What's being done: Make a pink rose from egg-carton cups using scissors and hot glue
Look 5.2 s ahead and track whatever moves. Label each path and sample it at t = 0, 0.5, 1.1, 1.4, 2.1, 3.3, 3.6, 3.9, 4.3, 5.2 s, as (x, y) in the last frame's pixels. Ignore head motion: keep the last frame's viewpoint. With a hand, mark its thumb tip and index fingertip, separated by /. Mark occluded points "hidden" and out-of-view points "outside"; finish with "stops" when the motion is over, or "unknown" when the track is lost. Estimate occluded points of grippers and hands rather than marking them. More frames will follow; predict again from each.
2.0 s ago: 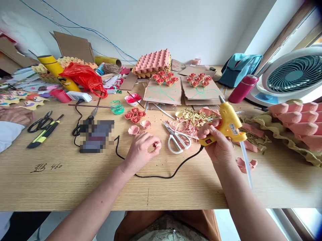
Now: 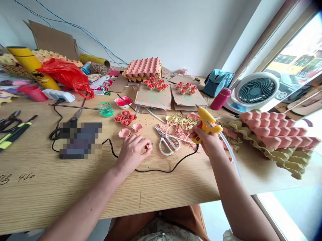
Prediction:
yellow hot glue gun: (208, 123) (216, 116) (219, 115) (216, 116) (184, 134) (180, 140) (180, 141) (180, 141) (180, 140) (179, 138)
left hand: (149, 145)/(148, 148) (149, 144)/(149, 148) (150, 146)/(150, 149) (150, 145)/(150, 149) (147, 146)/(148, 149) (145, 151)/(149, 151) (145, 150)/(149, 152) (147, 150)/(150, 152) (150, 156)/(154, 147) (154, 151)/(155, 150)
right hand: (193, 128)/(199, 126) (201, 123)/(207, 122) (204, 123)/(212, 122) (205, 122)/(209, 121) (180, 141)/(177, 139) (180, 147)/(173, 148) (180, 148)/(172, 148) (180, 148)/(173, 148) (179, 147)/(173, 146) (174, 144)/(169, 143)

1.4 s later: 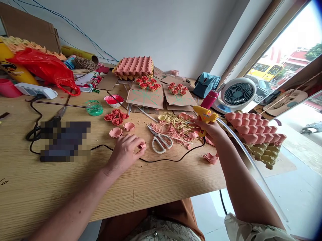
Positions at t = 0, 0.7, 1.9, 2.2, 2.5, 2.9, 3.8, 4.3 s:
yellow hot glue gun: (205, 115) (176, 132) (173, 138) (173, 139) (173, 139) (173, 138) (172, 136) (170, 142)
left hand: (143, 144)/(143, 148) (140, 145)/(141, 148) (138, 150)/(142, 150) (138, 149)/(143, 151) (140, 149)/(143, 151) (143, 155)/(147, 145) (147, 150)/(149, 149) (178, 157)/(177, 155)
right hand: (196, 121)/(199, 120) (173, 139)/(170, 138) (173, 144)/(166, 146) (173, 145)/(166, 146) (173, 145)/(166, 146) (172, 145)/(166, 144) (167, 142)/(162, 141) (168, 153)/(159, 143)

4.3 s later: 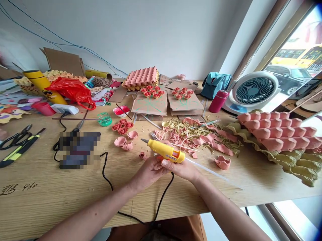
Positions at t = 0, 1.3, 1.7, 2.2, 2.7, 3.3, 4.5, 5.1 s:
yellow hot glue gun: (166, 152) (141, 137) (141, 136) (146, 139) (156, 147) (175, 137) stops
torn pink egg-carton scrap: (222, 162) hidden (212, 146) (211, 147) stops
left hand: (175, 168)/(175, 165) (150, 152)/(153, 148) (149, 152)/(152, 149) (151, 155)/(157, 151) (157, 164)/(164, 167) (146, 153)/(147, 145) (150, 157)/(151, 156) (143, 154)/(145, 150)
right hand: (161, 164)/(155, 152) (199, 157)/(199, 150) (212, 150)/(208, 150) (199, 155)/(197, 147) unknown

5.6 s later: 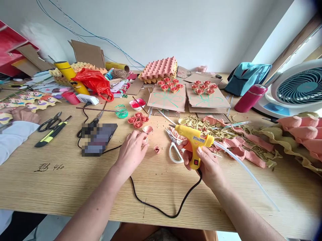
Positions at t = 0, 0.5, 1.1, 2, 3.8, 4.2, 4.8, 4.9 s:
yellow hot glue gun: (195, 139) (196, 138) (200, 137) (187, 143) (205, 139) (196, 140) (184, 146) (184, 146)
small pink rolled rose bud: (157, 149) (157, 145) (158, 139) stops
pink egg-carton petal cup: (144, 140) (144, 140) (144, 139) (169, 158) (183, 152) (180, 151) (169, 161) (169, 161)
pink egg-carton petal cup: hidden hidden hidden hidden (170, 159) (163, 159) (167, 164) (167, 164)
left hand: (146, 142)/(148, 139) (159, 146)/(159, 146) (147, 141)/(149, 134) (169, 162)/(172, 158) (174, 168)/(172, 154) (167, 156)/(168, 153) (168, 157)/(166, 150) (170, 158)/(169, 149)
right hand: (196, 148)/(185, 148) (197, 147)/(184, 147) (201, 146)/(187, 147) (174, 158)/(176, 155) (191, 144)/(193, 146) (186, 147)/(187, 148) (174, 154)/(176, 155) (173, 154)/(175, 156)

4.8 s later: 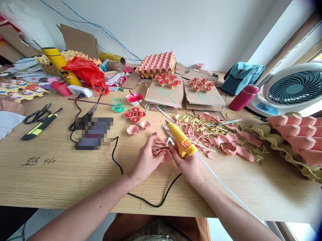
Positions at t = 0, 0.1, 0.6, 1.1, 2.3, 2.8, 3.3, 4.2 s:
yellow hot glue gun: (181, 141) (180, 141) (180, 140) (186, 137) (189, 136) stops
pink egg-carton petal cup: (166, 155) (165, 155) (163, 154) (166, 154) (168, 150) (169, 149) (170, 149) (171, 150)
pink egg-carton petal cup: (164, 158) (163, 158) hidden hidden hidden hidden (165, 148) (157, 154)
left hand: (165, 151)/(163, 144) (167, 152)/(166, 144) (166, 155)/(170, 153) (163, 144)/(171, 150) (165, 149)/(171, 142) (166, 149)/(171, 142) (166, 148)/(169, 142) (154, 150)/(158, 153)
right hand: (170, 148)/(172, 149) (170, 148)/(172, 151) (168, 150)/(170, 152) (175, 144)/(176, 146) (176, 144)/(177, 145) (174, 145)/(176, 142) unknown

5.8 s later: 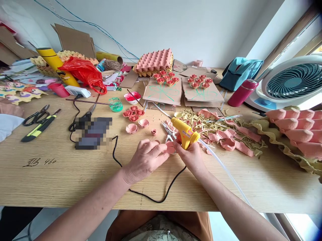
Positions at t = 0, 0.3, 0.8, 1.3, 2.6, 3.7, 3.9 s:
yellow hot glue gun: (185, 133) (188, 132) (182, 141) (178, 144) stops
pink egg-carton petal cup: (171, 147) (161, 139) (148, 129) stops
left hand: (165, 155)/(169, 155) (159, 145)/(160, 148) (144, 130)/(144, 132) (144, 131)/(144, 134) (148, 131)/(149, 133) stops
right hand: (174, 141)/(176, 142) (177, 138)/(178, 141) (176, 148)/(171, 150) (173, 153)/(169, 155) (172, 153)/(170, 155) (170, 154)/(167, 152) (172, 153)/(168, 152)

